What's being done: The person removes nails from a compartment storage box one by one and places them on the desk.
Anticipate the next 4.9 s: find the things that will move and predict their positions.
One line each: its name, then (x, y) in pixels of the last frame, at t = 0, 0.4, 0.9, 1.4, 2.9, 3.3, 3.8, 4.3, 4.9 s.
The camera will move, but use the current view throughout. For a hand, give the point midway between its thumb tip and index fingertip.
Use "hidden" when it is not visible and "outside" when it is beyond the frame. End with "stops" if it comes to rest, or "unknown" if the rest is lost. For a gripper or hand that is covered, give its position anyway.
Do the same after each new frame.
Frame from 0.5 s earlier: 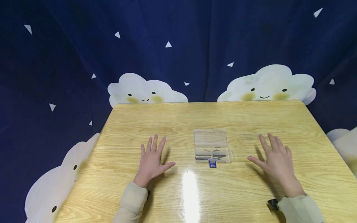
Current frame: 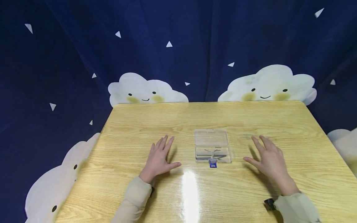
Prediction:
left hand: (179, 150) (186, 151) (192, 153) (196, 152) (200, 152) stops
right hand: (249, 148) (244, 148) (236, 151) (231, 155) (222, 157) (220, 158) stops

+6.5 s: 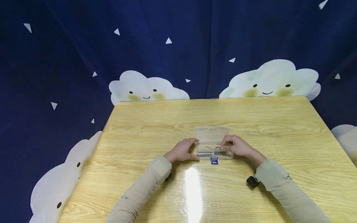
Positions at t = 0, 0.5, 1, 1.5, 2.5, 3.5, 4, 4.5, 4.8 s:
long silver nail: hidden hidden (231, 148) (235, 145) (245, 141) (248, 139) stops
right hand: (222, 149) (225, 143) (228, 142) (232, 140) (243, 134) (246, 133) (247, 135) (247, 134) (250, 134)

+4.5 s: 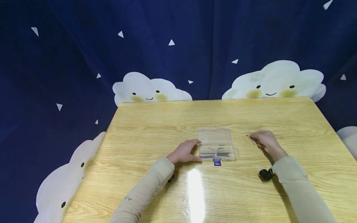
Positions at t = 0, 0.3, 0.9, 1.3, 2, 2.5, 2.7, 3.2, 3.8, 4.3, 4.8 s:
right hand: (251, 135) (253, 136) (250, 139) (241, 144) (229, 149) (225, 151) (224, 153) (224, 155) stops

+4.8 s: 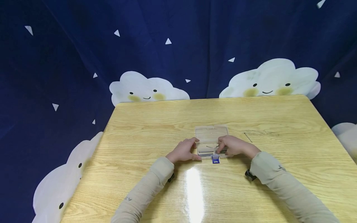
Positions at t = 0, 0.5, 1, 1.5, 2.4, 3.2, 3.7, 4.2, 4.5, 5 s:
long silver nail: hidden hidden hidden hidden hidden (227, 150) (234, 148) (240, 146) (243, 145) (248, 141)
right hand: (224, 153) (224, 153) (223, 153) (223, 154) (223, 150) (227, 144) (233, 140) (239, 137) (242, 135) (247, 133)

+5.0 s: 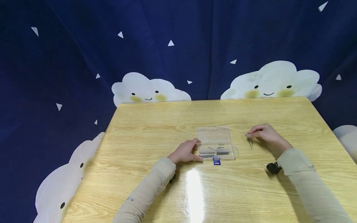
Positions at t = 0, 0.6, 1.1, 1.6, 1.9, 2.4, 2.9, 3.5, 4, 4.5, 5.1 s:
right hand: (249, 134) (252, 134) (251, 134) (251, 130) (249, 131) (244, 135) (240, 139) (234, 147) (228, 152) (224, 154) (222, 154)

